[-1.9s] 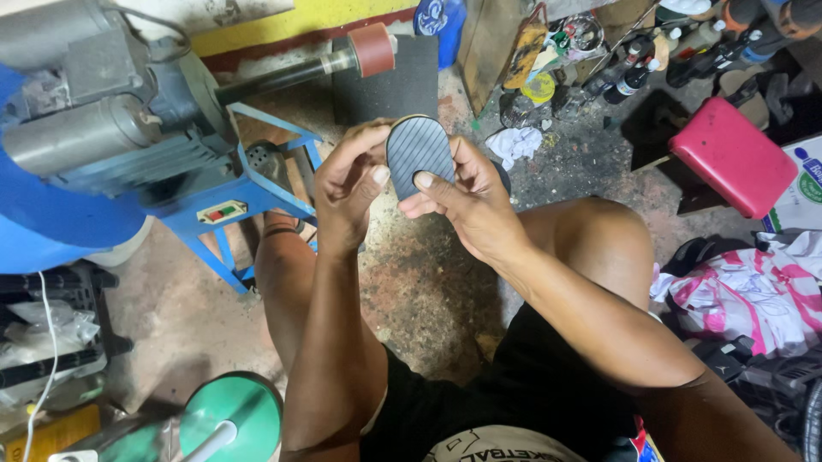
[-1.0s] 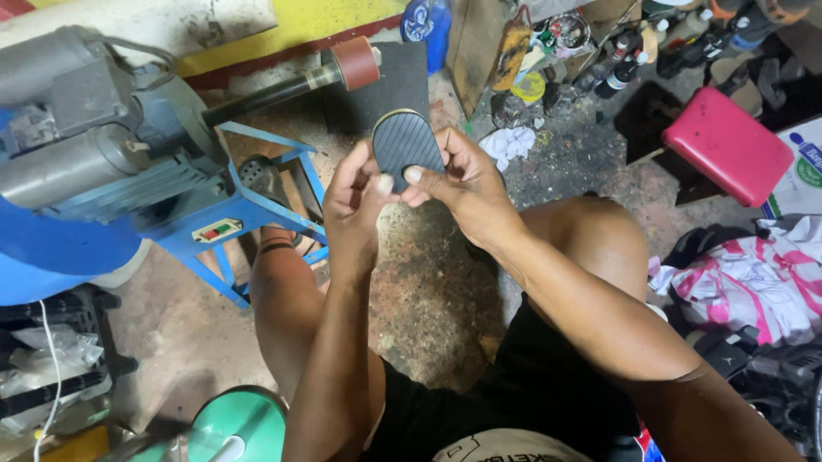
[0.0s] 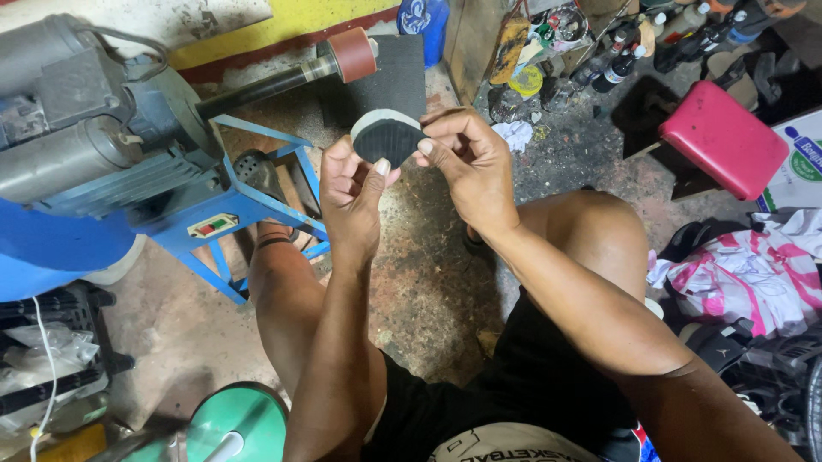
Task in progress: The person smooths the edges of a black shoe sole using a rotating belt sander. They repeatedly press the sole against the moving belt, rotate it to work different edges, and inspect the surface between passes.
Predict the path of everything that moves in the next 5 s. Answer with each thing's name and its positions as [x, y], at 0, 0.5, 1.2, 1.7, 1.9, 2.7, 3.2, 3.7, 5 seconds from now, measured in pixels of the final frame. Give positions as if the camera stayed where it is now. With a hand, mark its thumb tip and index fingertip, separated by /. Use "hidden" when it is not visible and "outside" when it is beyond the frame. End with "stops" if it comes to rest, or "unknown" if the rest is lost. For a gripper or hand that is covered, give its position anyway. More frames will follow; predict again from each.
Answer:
black shoe heel sole: [388, 137] [407, 132] [394, 144] [378, 127] [371, 123] [368, 119] stops
strip of white masking tape: [383, 114] [411, 134] [397, 139] [382, 119] [375, 116] stops
left hand: [385, 165]/[364, 137] [402, 165]/[387, 143] [412, 172]/[372, 128] [398, 145]/[372, 108] [391, 137]/[368, 105] [391, 131]/[366, 99] [397, 127]/[371, 93] [394, 134]/[369, 101] [399, 133]/[364, 93]
right hand: [425, 142]/[427, 132] [415, 141]/[410, 104] [405, 165]/[385, 119] [380, 132]/[370, 126] [372, 130]/[369, 122] [368, 120]/[368, 116] [373, 120]/[370, 107] [371, 120]/[371, 116] [371, 126]/[367, 103]

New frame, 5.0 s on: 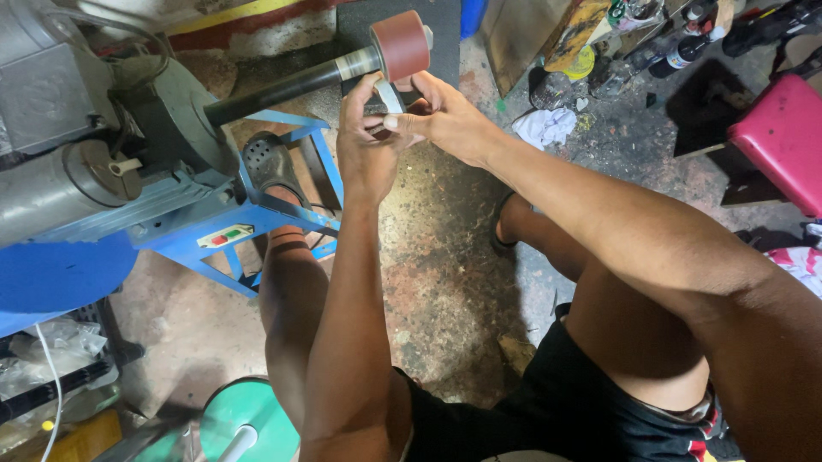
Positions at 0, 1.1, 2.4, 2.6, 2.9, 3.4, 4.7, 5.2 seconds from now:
black shoe heel sole: [384, 103] [505, 224] [483, 230] [484, 227] [480, 239] [483, 244] [451, 274] [452, 265]
strip of white masking tape: [389, 98] hidden [443, 221] [447, 218] [442, 223] hidden [442, 281] [431, 265]
left hand: [419, 128]/[378, 73] [460, 245]/[449, 213] [448, 265]/[439, 214] [452, 266]/[447, 224] [431, 247]/[433, 246] [426, 254]/[435, 250] [423, 284]/[433, 218] [403, 246]/[452, 223]
right hand: [386, 122]/[382, 88] [514, 258]/[529, 234] [502, 266]/[503, 244] [498, 259]/[496, 241] [492, 274]/[492, 250] [488, 279]/[502, 259] [466, 321]/[491, 285] [453, 311]/[465, 229]

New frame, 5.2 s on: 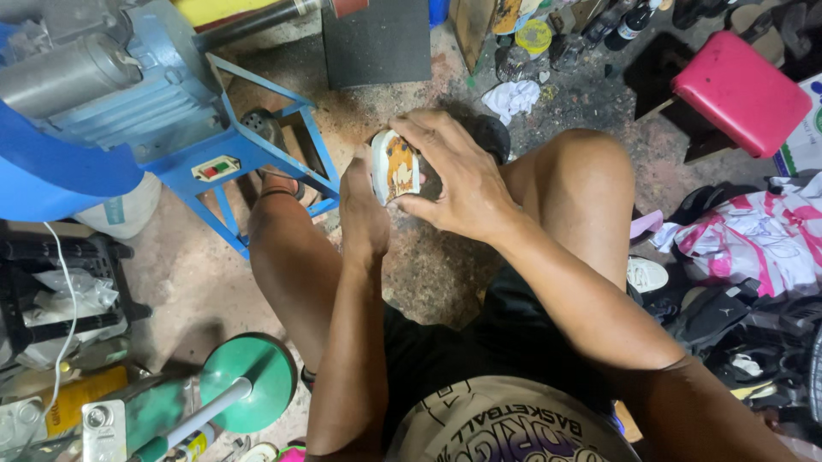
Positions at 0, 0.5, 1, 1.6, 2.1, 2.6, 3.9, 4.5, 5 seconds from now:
black shoe heel sole: [397, 167] [385, 127] [379, 69] [383, 59] [383, 54] [385, 56] [388, 74] [392, 142] [426, 166]
strip of white masking tape: [380, 167] [385, 119] [380, 64] [385, 55] [386, 49] [388, 53] [392, 71] [400, 141] [436, 165]
left hand: [356, 150]/[400, 142] [366, 125]/[377, 110] [366, 72]/[384, 61] [367, 57]/[389, 60] [365, 51]/[389, 56] [366, 55]/[387, 56] [371, 72]/[377, 56] [377, 136]/[356, 104] [208, 197]/[225, 185]
right hand: [401, 208]/[397, 119] [391, 144]/[377, 101] [379, 75]/[374, 63] [385, 65]/[375, 47] [384, 61]/[375, 44] [387, 67]/[376, 38] [396, 98]/[382, 45] [408, 175]/[367, 88] [441, 207]/[412, 123]

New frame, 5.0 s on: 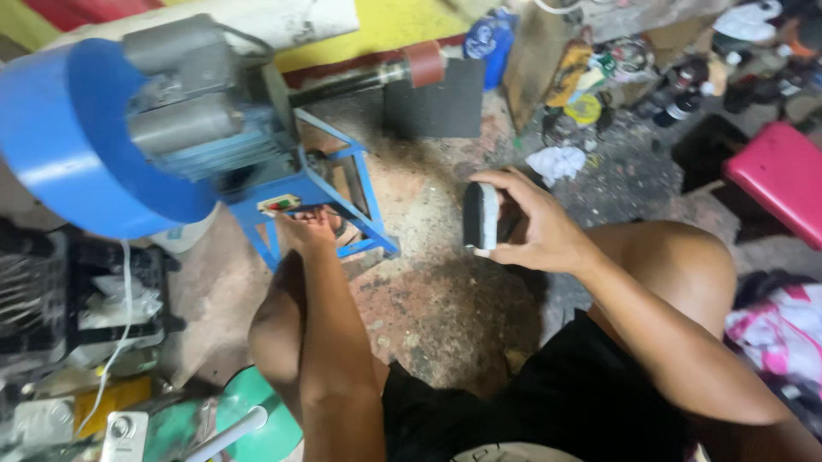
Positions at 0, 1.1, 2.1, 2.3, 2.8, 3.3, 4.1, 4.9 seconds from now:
black shoe heel sole: [480, 216] [474, 195] [506, 184] [509, 196] [522, 225] [507, 212] [482, 210] [487, 223]
strip of white masking tape: [489, 216] [460, 175] [482, 194] [484, 206] [479, 219] [461, 201] [434, 189] [433, 192]
left hand: [274, 213]/[290, 204] [452, 192]/[445, 183] [475, 207]/[468, 208] [475, 212]/[470, 212] [455, 212]/[455, 214] [426, 187]/[450, 170] [451, 188]/[446, 188] [432, 187]/[435, 187]
right hand: [489, 252]/[473, 179] [469, 215]/[472, 153] [506, 190]/[487, 147] [516, 186]/[480, 165] [516, 200]/[493, 209] [499, 192]/[473, 190] [512, 169]/[487, 154] [499, 255]/[463, 198]

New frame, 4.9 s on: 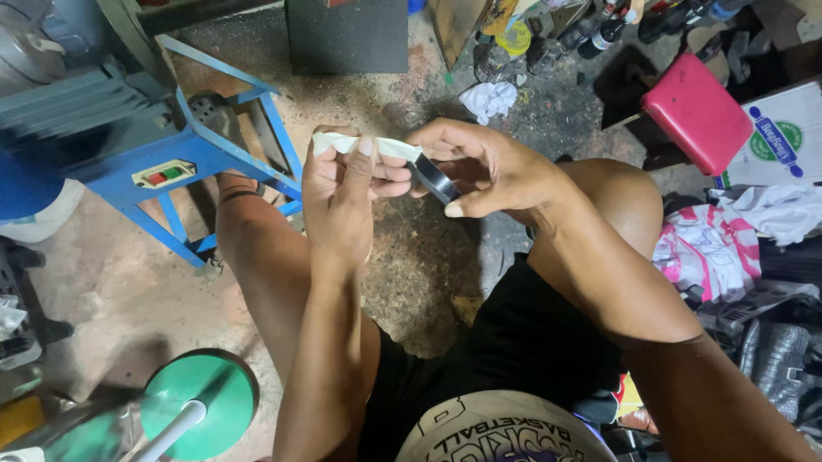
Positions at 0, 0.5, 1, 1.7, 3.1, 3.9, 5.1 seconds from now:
black shoe heel sole: [434, 180] [443, 161] [472, 148] [553, 108] [602, 127] [598, 156] [529, 106]
strip of white masking tape: [365, 145] [358, 144] [380, 188] [519, 205] [479, 195] [452, 207] hidden
left hand: [363, 138]/[366, 137] [361, 137]/[366, 124] [407, 179]/[396, 168] [523, 212]/[515, 205] [475, 201]/[479, 194] [456, 175]/[463, 174] [493, 147]/[498, 132]
right hand: [451, 216]/[403, 150] [427, 178]/[406, 142] [502, 130]/[461, 131] [596, 64]/[539, 91] [644, 107]/[584, 80] [631, 150]/[589, 109] [564, 58]/[521, 51]

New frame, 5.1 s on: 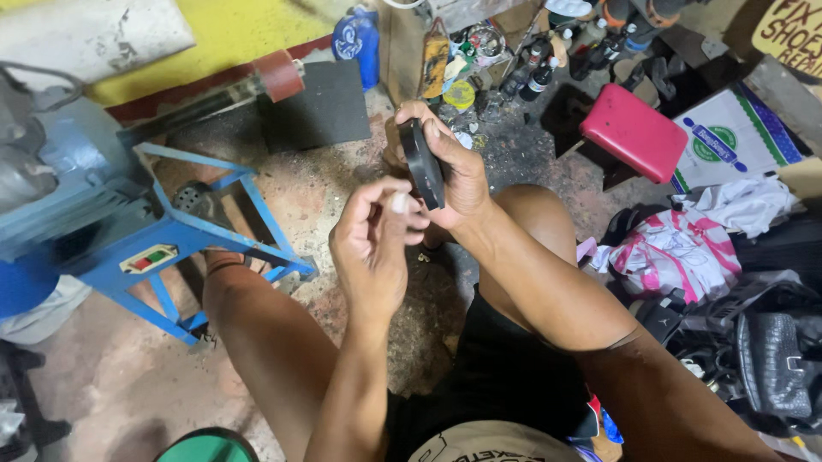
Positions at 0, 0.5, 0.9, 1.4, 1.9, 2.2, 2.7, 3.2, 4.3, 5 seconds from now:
black shoe heel sole: [421, 163] [386, 176] [348, 203] [331, 203] [305, 209] [246, 223] [184, 347] [241, 423] [417, 247] [455, 224]
left hand: [400, 199]/[405, 186] [389, 213]/[365, 187] [334, 211]/[317, 190] [329, 221]/[303, 164] [261, 218]/[297, 157] [182, 269]/[237, 189] [129, 380]/[166, 315] outside/[237, 388] [417, 265]/[382, 236] [460, 240]/[411, 234]
right hand: [434, 125]/[405, 124] [398, 171]/[391, 131] [365, 226]/[367, 193] [332, 220]/[330, 198] [329, 231]/[319, 190] [353, 220]/[344, 185] [329, 234]/[309, 221] [310, 403]/[229, 368] [455, 281]/[358, 207] [503, 256]/[404, 210]

